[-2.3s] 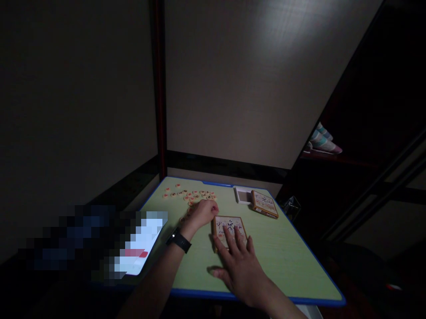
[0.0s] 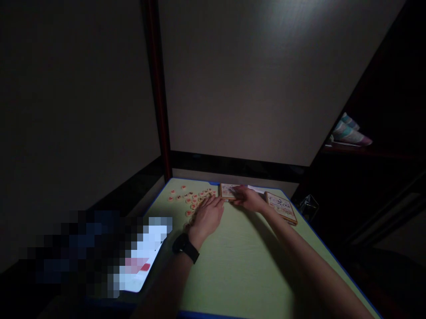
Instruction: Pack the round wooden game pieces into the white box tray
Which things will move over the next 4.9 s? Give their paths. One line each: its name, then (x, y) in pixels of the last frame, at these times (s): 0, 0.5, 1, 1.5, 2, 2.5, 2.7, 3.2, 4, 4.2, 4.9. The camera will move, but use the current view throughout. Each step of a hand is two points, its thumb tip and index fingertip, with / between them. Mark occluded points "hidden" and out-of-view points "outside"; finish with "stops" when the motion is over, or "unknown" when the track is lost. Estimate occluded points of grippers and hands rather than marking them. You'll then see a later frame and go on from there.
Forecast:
white box tray: (257, 192) (252, 189) (242, 197) (237, 248) stops
orange printed box lid: (282, 208) (282, 208) (282, 208) (282, 208) (275, 206) (270, 204) stops
bunch of round wooden game pieces: (194, 199) (194, 199) (194, 199) (194, 199) (194, 199) (194, 199) (198, 202) (199, 198) (197, 201) (197, 203) (199, 208)
left hand: (222, 208)/(225, 200) (227, 214)/(226, 204) (217, 207)/(224, 199) (225, 211)/(226, 210) (243, 232)/(242, 233) (224, 221)/(226, 214) (210, 223)/(212, 209) (207, 204)/(207, 195) (193, 195)/(194, 190) (195, 196)/(195, 190) (197, 195)/(198, 190)
right hand: (237, 203)/(232, 191) (253, 196)/(251, 197) (247, 208)/(243, 208) (252, 225)/(247, 222) (264, 209)/(267, 203) (261, 209)/(263, 203) (262, 208)/(263, 203) (261, 210)/(260, 204) (201, 192)/(201, 187) (198, 194)/(199, 189) (202, 194)/(197, 190)

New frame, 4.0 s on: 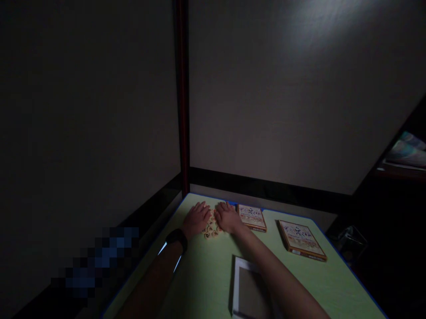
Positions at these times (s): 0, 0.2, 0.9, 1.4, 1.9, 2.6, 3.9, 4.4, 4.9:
bunch of round wooden game pieces: (212, 222) (212, 225) (214, 232) (212, 226) stops
left hand: (208, 214)/(210, 208) (210, 215)/(211, 208) (212, 216)/(214, 209) (227, 249)/(225, 253) (227, 253)/(228, 252) (226, 243)/(225, 245) (254, 264)/(247, 271) (253, 263)/(247, 270) (234, 244)/(234, 247)
right hand: (217, 213)/(217, 206) (214, 214)/(215, 207) (218, 216)/(212, 209) (240, 237)/(232, 234) (239, 227)/(233, 224) (229, 219)/(225, 221) (226, 210)/(222, 211) (226, 216)/(220, 218) (234, 213)/(229, 208)

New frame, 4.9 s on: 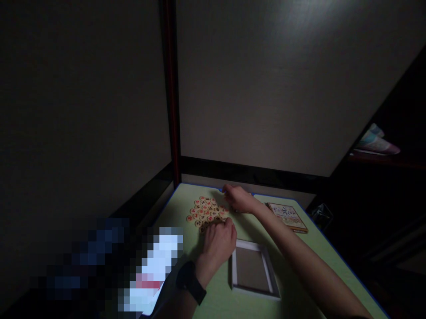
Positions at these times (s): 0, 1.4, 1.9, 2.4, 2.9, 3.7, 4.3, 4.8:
round wooden game piece: hidden (254, 241) (251, 245) (251, 245) (246, 249) (244, 250) hidden hidden
left hand: (230, 227)/(230, 230) (244, 255)/(242, 247) (243, 252)/(242, 246) (243, 253)/(242, 248) (240, 244)/(240, 253) (239, 243)/(239, 251) (240, 242)/(237, 240) (240, 244)/(237, 243)
right hand: (228, 199)/(223, 195) (256, 246)/(251, 242) (254, 250)/(247, 247) (254, 250)/(248, 248) (247, 255)/(242, 249) (243, 255)/(239, 247) (220, 200)/(215, 201) (207, 198)/(203, 200)

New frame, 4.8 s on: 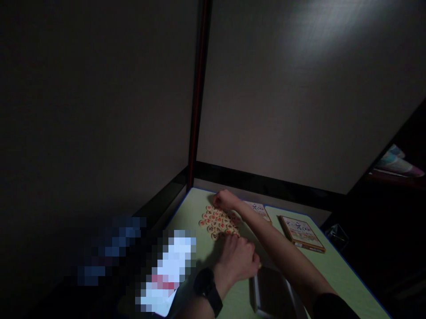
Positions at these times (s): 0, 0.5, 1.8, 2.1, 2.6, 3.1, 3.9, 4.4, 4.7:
round wooden game piece: hidden hidden hidden hidden (243, 218) (266, 241) (252, 236) hidden hidden
round wooden game piece: hidden hidden hidden hidden (250, 213) (277, 244) (258, 239) (252, 236) hidden
left hand: (254, 254)/(249, 254) (254, 252)/(250, 253) (253, 254)/(248, 254) (253, 253)/(247, 252) (239, 225)/(244, 223) (273, 255)/(267, 238) (260, 238)/(258, 231) (259, 262)/(252, 247) (264, 270)/(254, 252)

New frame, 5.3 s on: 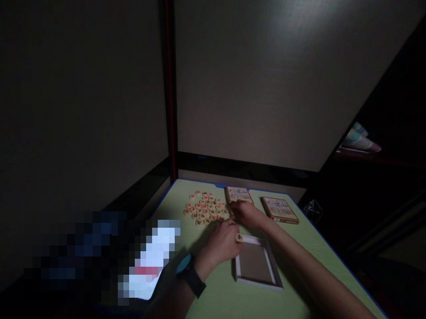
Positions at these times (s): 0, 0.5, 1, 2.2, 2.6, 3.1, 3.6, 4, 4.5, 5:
round wooden game piece: hidden hidden hidden hidden hidden hidden (227, 199) (249, 222) (249, 233) (250, 234)
left hand: (238, 241)/(239, 239) (239, 242)/(238, 239) (240, 243)/(240, 237) (239, 243)/(239, 237) (238, 242)/(240, 236) (239, 242)/(239, 237) (241, 226)/(237, 224) (242, 218)/(245, 219) (248, 230)/(244, 226) (247, 235)/(247, 224)
right hand: (235, 215)/(232, 217) (229, 206)/(225, 206) (211, 197)/(207, 198) (210, 197)/(206, 198) (222, 208)/(215, 210) (222, 211)/(217, 214) (232, 204)/(224, 202) (252, 225)/(245, 221) (251, 238)/(246, 233) (248, 238)/(247, 234)

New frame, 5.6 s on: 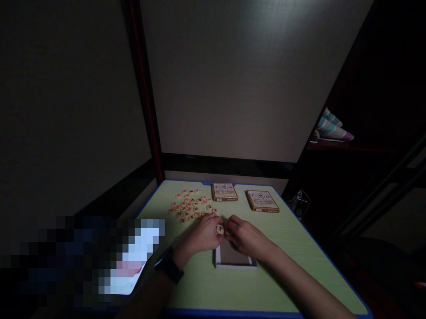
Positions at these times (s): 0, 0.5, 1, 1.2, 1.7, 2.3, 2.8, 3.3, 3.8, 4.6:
round wooden game piece: hidden hidden hidden hidden hidden hidden hidden hidden (199, 182) (224, 214)
left hand: (218, 234)/(224, 231) (220, 233)/(223, 230) (221, 234)/(223, 231) (221, 234)/(223, 230) (217, 224)/(217, 217) (224, 233)/(223, 233) (226, 232)/(224, 234) (224, 228)/(222, 230) (197, 197)/(204, 200) (226, 212)/(228, 213)
right hand: (229, 235)/(226, 236) (227, 237)/(228, 229) (221, 239)/(225, 229) (221, 237)/(225, 228) (227, 215)/(227, 213) (203, 196)/(196, 198) (199, 193)/(194, 192) (191, 193)/(190, 193) (203, 190)/(197, 185) (235, 216)/(231, 210)

